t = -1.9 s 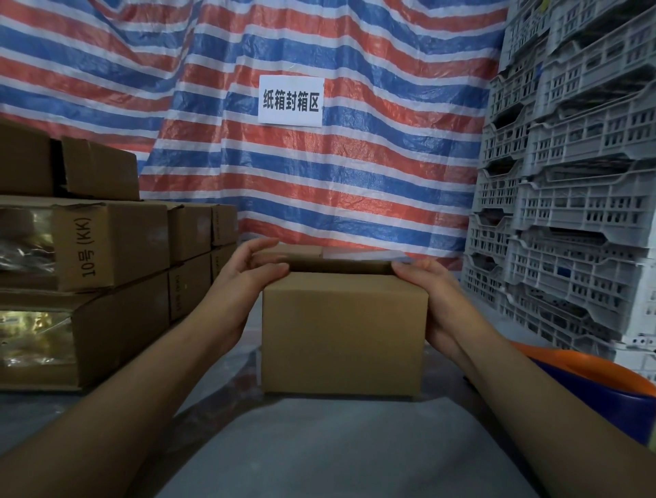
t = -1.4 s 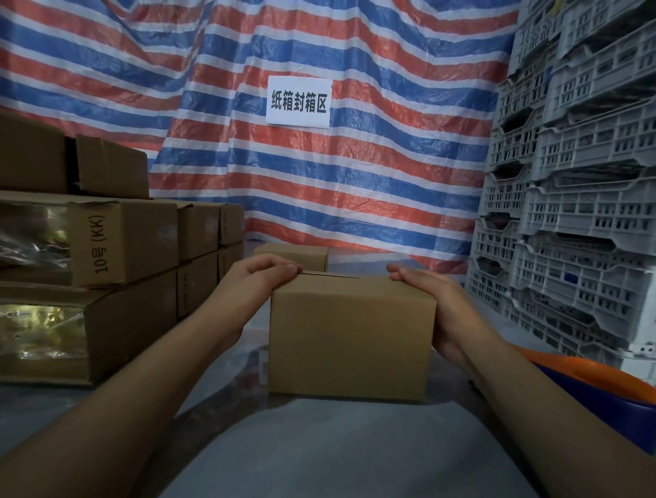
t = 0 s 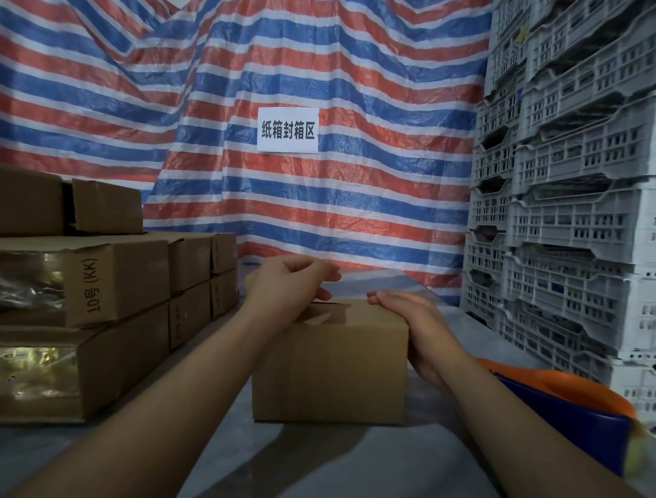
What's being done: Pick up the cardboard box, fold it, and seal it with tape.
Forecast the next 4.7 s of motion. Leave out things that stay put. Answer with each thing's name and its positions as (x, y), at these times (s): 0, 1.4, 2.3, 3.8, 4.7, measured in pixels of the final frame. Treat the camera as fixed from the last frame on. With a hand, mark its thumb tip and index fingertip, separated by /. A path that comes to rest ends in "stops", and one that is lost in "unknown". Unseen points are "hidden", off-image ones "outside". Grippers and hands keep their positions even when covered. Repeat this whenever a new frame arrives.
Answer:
blue and orange tape dispenser: (569, 416) (569, 416) (569, 416) (380, 244) (359, 254)
left hand: (330, 260)/(336, 268) (336, 267)/(341, 273) (344, 275)/(349, 292) (328, 267)/(335, 280) (258, 226)/(292, 263)
right hand: (373, 292)/(364, 296) (372, 293)/(364, 297) (372, 293)/(364, 296) (388, 182)/(379, 231) (346, 200)/(348, 240)

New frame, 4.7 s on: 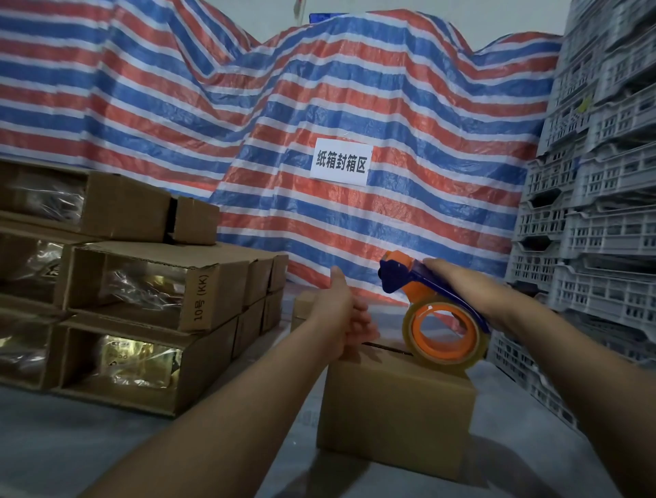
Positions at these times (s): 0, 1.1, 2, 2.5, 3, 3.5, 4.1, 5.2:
blue and orange tape dispenser: (436, 310) (432, 312) (446, 330) (434, 330) (430, 333) (429, 332) (431, 333) (510, 361)
left hand: (342, 268)/(368, 306) (371, 293)/(376, 294) (326, 307)/(329, 312) (318, 328)/(321, 335) (330, 348)/(320, 356) (339, 363)/(346, 377) (357, 332)/(349, 348) (346, 315)/(335, 324)
right hand: (424, 257)/(420, 293) (417, 258)/(413, 293) (398, 278)/(423, 307) (383, 293)/(401, 309) (386, 306)/(395, 314) (390, 309)/(397, 317) (383, 302)/(392, 314) (449, 311)/(475, 334)

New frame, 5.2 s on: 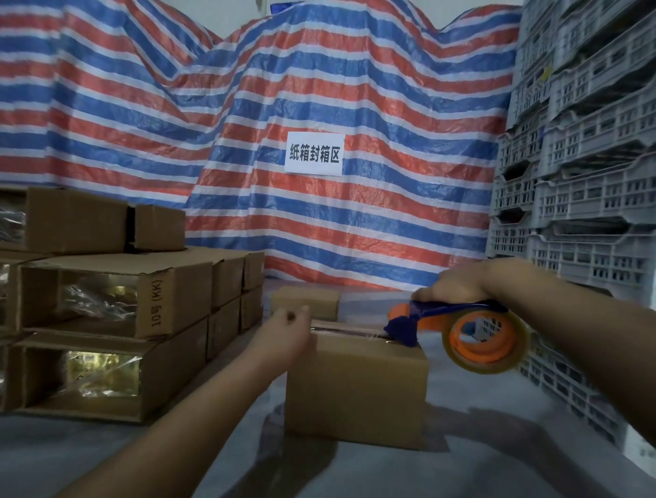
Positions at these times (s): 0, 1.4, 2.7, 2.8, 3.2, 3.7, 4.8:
brown cardboard box: (356, 386) (366, 394) (361, 400) (360, 401) (360, 400) (360, 396) (348, 388)
blue and orange tape dispenser: (461, 332) (517, 343) (545, 392) (535, 373) (509, 409) (566, 452) (566, 452)
left hand: (306, 305)/(300, 315) (411, 348)/(389, 323) (432, 361)/(429, 339) (431, 361)/(427, 343) (434, 360)/(427, 337) (430, 356)/(425, 335) (339, 324)/(336, 331)
right hand: (408, 291)/(434, 310) (442, 295)/(471, 320) (457, 331)/(487, 356) (443, 320)/(481, 329) (474, 367)/(490, 368) (440, 273)/(426, 284) (391, 341)/(389, 331)

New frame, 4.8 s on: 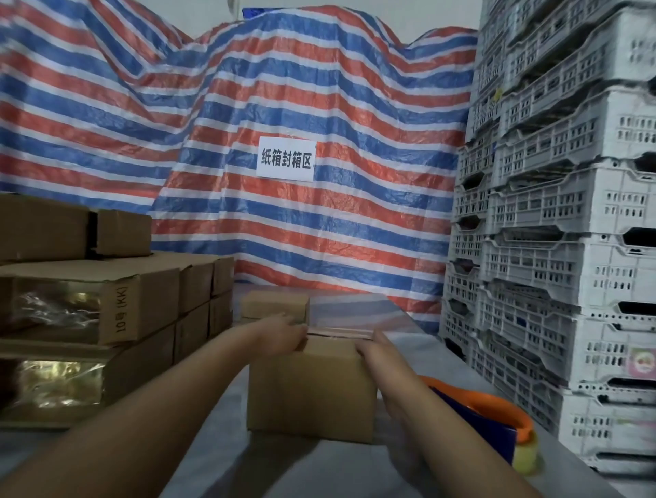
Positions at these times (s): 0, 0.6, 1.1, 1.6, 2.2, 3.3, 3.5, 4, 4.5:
brown cardboard box: (313, 385) (312, 383) (340, 349) (345, 325) (338, 317) (335, 311) stops
left hand: (305, 326)/(303, 333) (265, 327)/(272, 329) (316, 321)/(299, 308) (329, 304)/(324, 299) (320, 305)/(311, 291) (191, 228)/(184, 248) (107, 210)/(92, 241) outside outside
right hand: (352, 340)/(351, 332) (342, 362)/(367, 346) unknown

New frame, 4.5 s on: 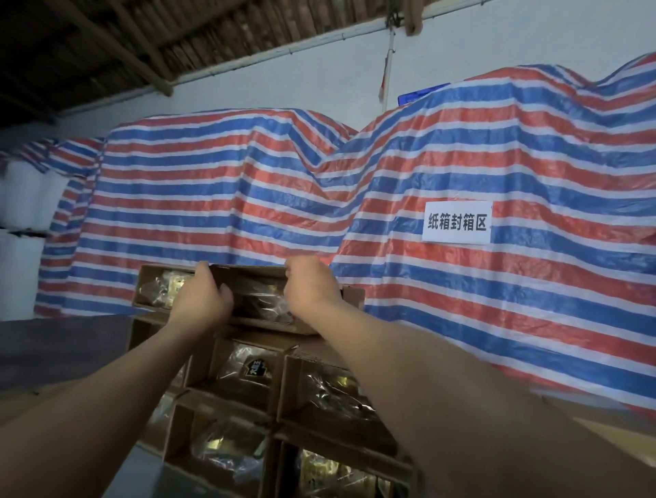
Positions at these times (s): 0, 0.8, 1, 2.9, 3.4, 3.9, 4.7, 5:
brown cardboard box: (261, 300) (494, 252) (609, 300) hidden outside outside outside outside
left hand: (223, 286)/(214, 273) (402, 140)/(450, 157) (480, 209)/(546, 206) unknown
right hand: (294, 282)/(288, 284) (575, 178)/(571, 185) outside unknown

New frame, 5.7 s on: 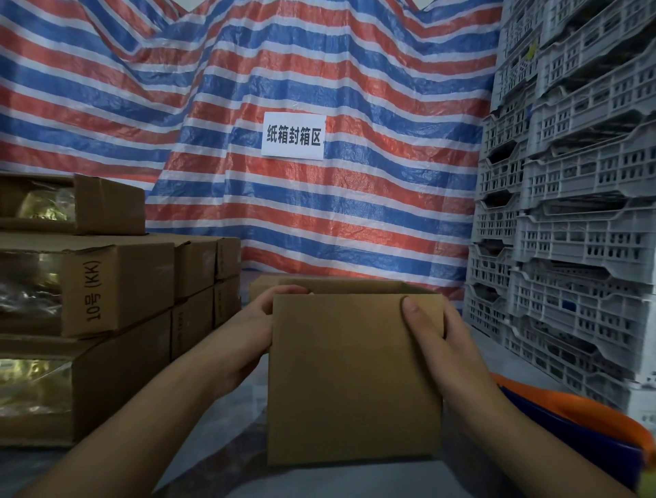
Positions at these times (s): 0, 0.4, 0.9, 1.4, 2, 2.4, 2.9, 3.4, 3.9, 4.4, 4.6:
brown cardboard box: (356, 373) (355, 373) (355, 373) (355, 372) (353, 384) (355, 384) (355, 388) stops
left hand: (313, 302)/(313, 291) (307, 304)/(312, 294) (307, 293)/(314, 302) (303, 291)/(322, 312) (309, 318)/(304, 318) (307, 310)/(285, 267) (304, 313)/(305, 319) (266, 258)/(276, 287) (369, 278)/(368, 292) (378, 277)/(370, 308) (387, 303)/(376, 327)
right hand: (413, 304)/(401, 291) (407, 301)/(398, 292) (413, 310)/(387, 327) (413, 303)/(384, 336) (395, 322)/(403, 299) (403, 331)/(386, 298) (398, 322)/(381, 312) (398, 319)/(384, 314) (396, 320)/(383, 310) (398, 322)/(383, 314) (459, 311)/(473, 326)

